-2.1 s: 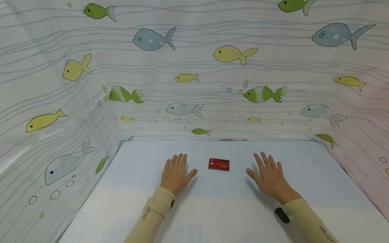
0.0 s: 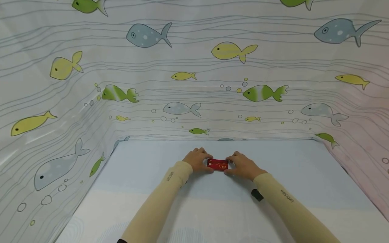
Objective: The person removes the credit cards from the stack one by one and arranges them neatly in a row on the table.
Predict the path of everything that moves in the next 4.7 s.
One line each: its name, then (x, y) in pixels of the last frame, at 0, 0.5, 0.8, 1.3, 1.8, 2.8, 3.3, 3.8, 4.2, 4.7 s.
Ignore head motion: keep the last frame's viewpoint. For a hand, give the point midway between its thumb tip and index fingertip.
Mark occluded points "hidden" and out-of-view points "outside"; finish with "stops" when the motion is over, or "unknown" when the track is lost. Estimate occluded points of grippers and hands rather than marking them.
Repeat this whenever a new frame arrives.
red VIP card: (218, 165) (218, 165) (218, 165) (215, 164) (203, 168) (169, 181) (158, 182) (153, 186) stops
left hand: (210, 166) (210, 166) (210, 164) (206, 164) (194, 168) (160, 182) (150, 184) (144, 186) stops
right hand: (223, 168) (223, 168) (223, 168) (217, 168) (206, 171) (172, 183) (161, 185) (156, 188) stops

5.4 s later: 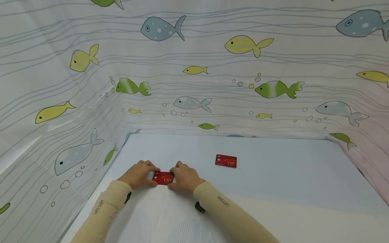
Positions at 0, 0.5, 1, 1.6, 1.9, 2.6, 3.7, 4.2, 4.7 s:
left hand: (154, 179) (165, 169) (181, 165) (195, 161) (202, 161) (215, 160) stops
right hand: (166, 180) (171, 172) (191, 163) (206, 159) (214, 158) (229, 161) (229, 163) stops

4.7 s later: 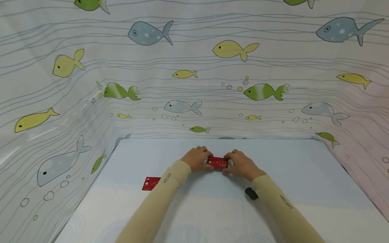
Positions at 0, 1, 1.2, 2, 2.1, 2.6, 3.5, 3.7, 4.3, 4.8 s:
red VIP card: (218, 163) (199, 169) (195, 170) (183, 179) (182, 181) (178, 184) stops
left hand: (209, 163) (191, 170) (186, 171) (174, 181) (173, 182) (170, 185) stops
right hand: (220, 166) (204, 171) (199, 172) (186, 182) (185, 183) (181, 187) stops

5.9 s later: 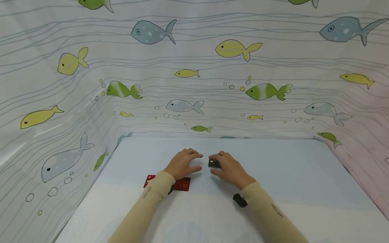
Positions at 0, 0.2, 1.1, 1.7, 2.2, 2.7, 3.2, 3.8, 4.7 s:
left hand: (198, 163) (204, 163) (211, 162) (211, 163) (211, 163) (210, 163) (211, 163) (211, 161) (208, 163)
right hand: (207, 166) (214, 165) (222, 165) stops

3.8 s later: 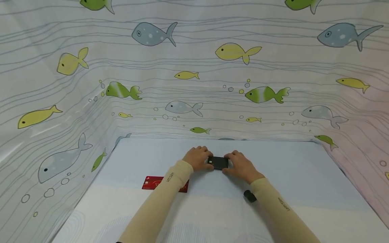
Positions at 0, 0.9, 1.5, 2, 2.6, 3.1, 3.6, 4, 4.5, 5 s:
black chip card: (218, 163) (217, 163) (213, 170) (209, 177) (205, 184) (202, 186) stops
left hand: (209, 162) (207, 165) (203, 172) (200, 178) (196, 185) (192, 187) (192, 187) (192, 188) (192, 188) (193, 183)
right hand: (220, 165) (219, 166) (217, 173) (213, 180) (208, 188) (204, 189) (204, 190) (204, 190) (205, 190) (207, 186)

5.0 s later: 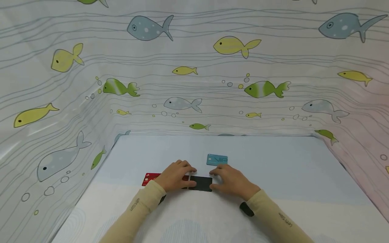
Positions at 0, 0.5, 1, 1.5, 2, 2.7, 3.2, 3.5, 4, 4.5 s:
left hand: (192, 179) (199, 169) (205, 163) (208, 160) stops
right hand: (207, 183) (217, 175) (226, 169) (225, 165) (222, 162) stops

